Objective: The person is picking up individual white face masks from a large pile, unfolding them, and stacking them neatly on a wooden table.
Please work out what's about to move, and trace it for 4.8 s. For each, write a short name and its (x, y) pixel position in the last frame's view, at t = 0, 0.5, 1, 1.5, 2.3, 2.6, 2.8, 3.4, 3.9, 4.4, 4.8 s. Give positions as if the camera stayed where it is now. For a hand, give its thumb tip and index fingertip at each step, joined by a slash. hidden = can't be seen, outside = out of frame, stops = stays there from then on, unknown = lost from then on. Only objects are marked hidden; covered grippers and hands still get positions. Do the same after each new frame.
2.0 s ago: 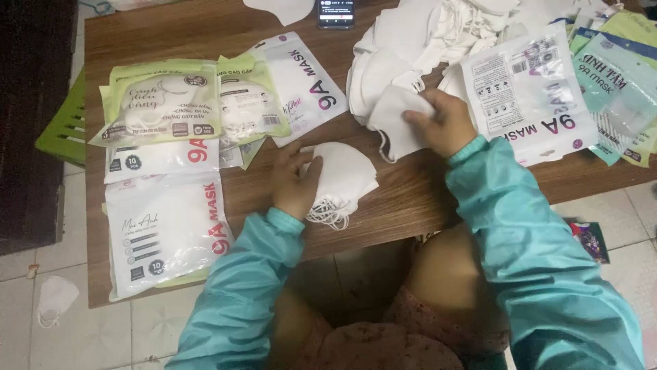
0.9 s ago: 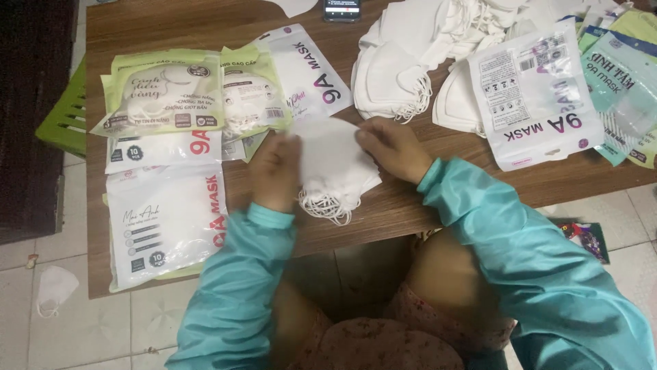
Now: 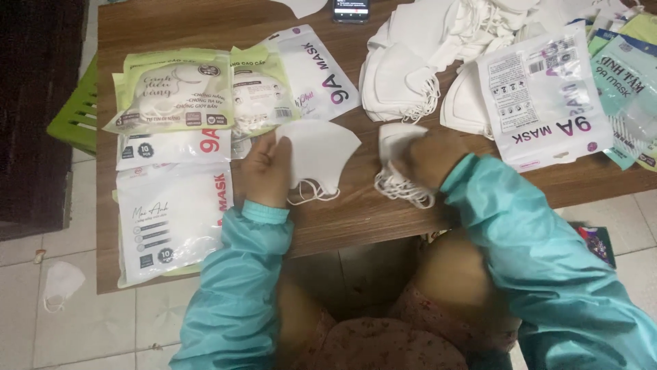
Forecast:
stack of white face masks: (402, 159) (418, 164) stops
white face mask: (318, 151) (338, 165) (339, 168) (341, 168) (342, 167) (342, 167) (340, 165) (332, 163) (334, 151) hidden hidden
white face mask: hidden (418, 152) (417, 149) (415, 150) (414, 148) (414, 152) (416, 145) (378, 181) (364, 179) (359, 181) (356, 178)
left hand: (284, 142)/(285, 131) (309, 152)/(312, 141) (310, 153)/(314, 144) (310, 153)/(315, 143) (313, 152)/(318, 141) (313, 151)/(318, 144) (308, 151)/(314, 144) (315, 151)/(322, 146) (325, 153)/(332, 149) (330, 157)/(334, 153) (346, 163)/(335, 130)
right hand: (397, 170)/(416, 163) (423, 146)/(414, 129) (414, 112)/(409, 110) (411, 150)/(422, 120) (418, 144)/(422, 132) (423, 143)/(418, 130) (425, 122)/(423, 112) (374, 152)/(375, 146) (365, 156)/(362, 149) (358, 159)/(356, 150) (358, 169)/(358, 153)

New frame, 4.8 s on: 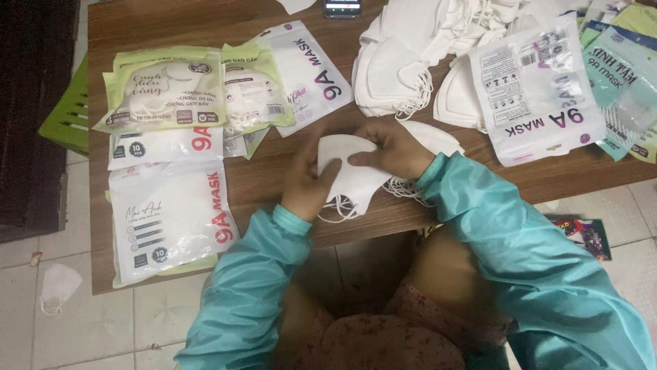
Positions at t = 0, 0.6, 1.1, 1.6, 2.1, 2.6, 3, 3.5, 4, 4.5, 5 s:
white face mask: (351, 173) (349, 168) (349, 170) (350, 170) (342, 164) (338, 147) hidden hidden hidden hidden hidden
white face mask: hidden (407, 151) (406, 154) (407, 154) (405, 147) (372, 186) (357, 170) (353, 164) stops
left hand: (341, 158)/(329, 125) (330, 166)/(338, 155) (336, 166)/(339, 157) (339, 165)/(343, 159) (335, 155)/(332, 155) (358, 165)/(352, 162) (333, 156)/(338, 158) stops
right hand: (353, 164)/(353, 148) (409, 155)/(407, 130) (408, 158)/(409, 138) (410, 150)/(408, 139) (401, 121)/(407, 114) (362, 165)/(361, 154) (366, 164)/(363, 156) (399, 157)/(406, 124) (405, 156)/(406, 137) (411, 136)/(405, 126) (411, 150)/(408, 133)

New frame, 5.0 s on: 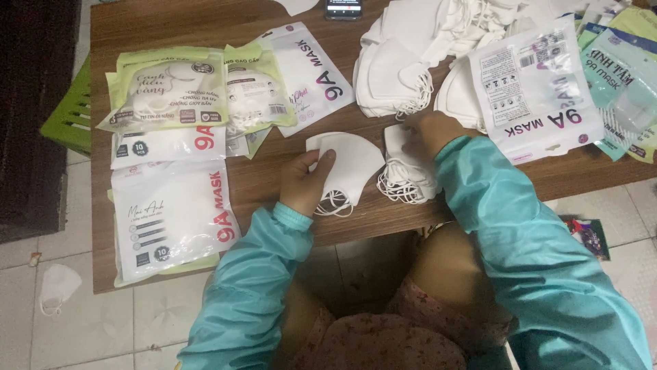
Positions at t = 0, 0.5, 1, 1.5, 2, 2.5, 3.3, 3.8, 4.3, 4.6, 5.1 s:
white face mask: (407, 150) (407, 150) (407, 150) (408, 148) (414, 121) (367, 174) (352, 164) (352, 164) (341, 157) (333, 154) hidden
white face mask: hidden hidden hidden hidden hidden hidden (408, 151) (408, 151) (400, 139) (376, 165) (364, 172)
right hand: (411, 149)/(409, 132) (404, 149)/(405, 122) (407, 147)/(409, 130) (408, 147)/(410, 118) (421, 101)/(426, 91) (365, 154)/(364, 145) (402, 150)/(404, 121) (412, 131)/(411, 121) (407, 113)/(410, 100) (375, 141)/(375, 134) (360, 149)/(362, 143)

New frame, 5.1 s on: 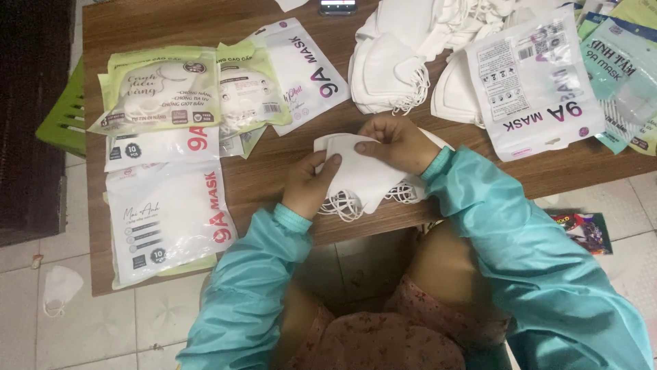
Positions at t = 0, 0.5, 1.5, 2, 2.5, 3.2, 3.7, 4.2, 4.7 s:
white face mask: (362, 172) (353, 165) (355, 166) (352, 166) (341, 160) hidden hidden hidden hidden
white face mask: hidden (409, 152) (408, 155) (409, 150) (401, 136) (370, 173) (358, 168) stops
left hand: (336, 156)/(339, 158) (331, 154)/(334, 155) (332, 156)/(337, 158) (331, 156)/(336, 158) (321, 151)/(326, 153) (337, 158)/(342, 161) stops
right hand: (358, 149)/(360, 143) (404, 152)/(407, 123) (408, 153)/(408, 134) (412, 131)/(410, 119) (405, 108)/(408, 97) (362, 151)/(362, 141) (374, 141)/(377, 131) (404, 152)/(409, 125) (412, 144)/(412, 133)

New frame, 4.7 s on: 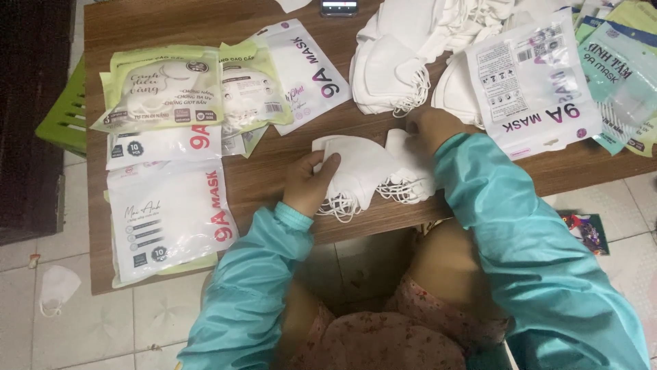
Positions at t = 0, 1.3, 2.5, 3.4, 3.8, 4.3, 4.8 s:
stack of white face masks: (412, 166) (412, 166) (412, 166) (412, 166) (408, 149) (416, 139) (416, 139)
white face mask: (411, 154) (410, 150) (369, 173) (359, 163) (360, 164) (349, 163) (333, 156)
white face mask: hidden hidden hidden (414, 159) (411, 140) (416, 117) (382, 163)
left hand: (336, 157)/(338, 159) (335, 157)/(336, 159) (350, 159)/(347, 160) (332, 154)/(334, 155) (336, 155)/(335, 157) (334, 156)/(327, 152) (332, 148)/(326, 132)
right hand: (412, 144)/(412, 133) (409, 141)/(410, 126) (361, 157)/(362, 154) (410, 149)/(411, 131) (418, 123)/(411, 111) (428, 92)/(432, 85) (377, 139)/(378, 129)

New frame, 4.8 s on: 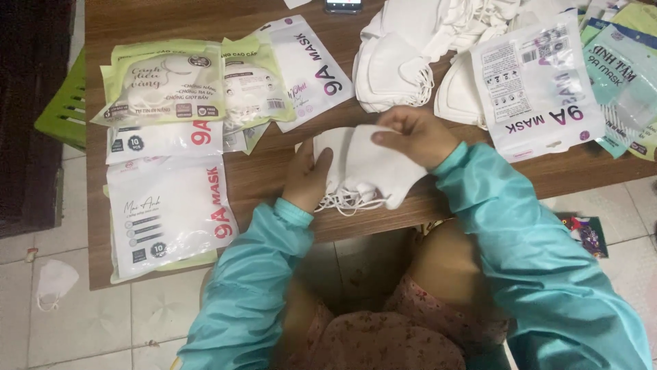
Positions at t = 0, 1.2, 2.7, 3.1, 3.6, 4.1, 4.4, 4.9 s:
white face mask: (382, 164) (359, 170) (350, 167) (350, 168) (351, 168) (349, 168) (345, 165) hidden
white face mask: hidden hidden (407, 151) (407, 153) (404, 147) (406, 147) (407, 159) (364, 179)
left hand: (333, 149)/(326, 133) (341, 167)/(347, 156) (338, 157)/(338, 151) (338, 159)/(340, 152) (339, 157)/(340, 151) (336, 156)/(338, 150) (338, 151)/(335, 149) (346, 162)/(343, 163)
right hand: (377, 139)/(378, 129) (362, 159)/(361, 147) (402, 154)/(405, 130) (403, 150)/(402, 126) (401, 137)/(402, 124) (404, 129)/(402, 119) (397, 130)/(397, 124) (357, 150)/(354, 152)

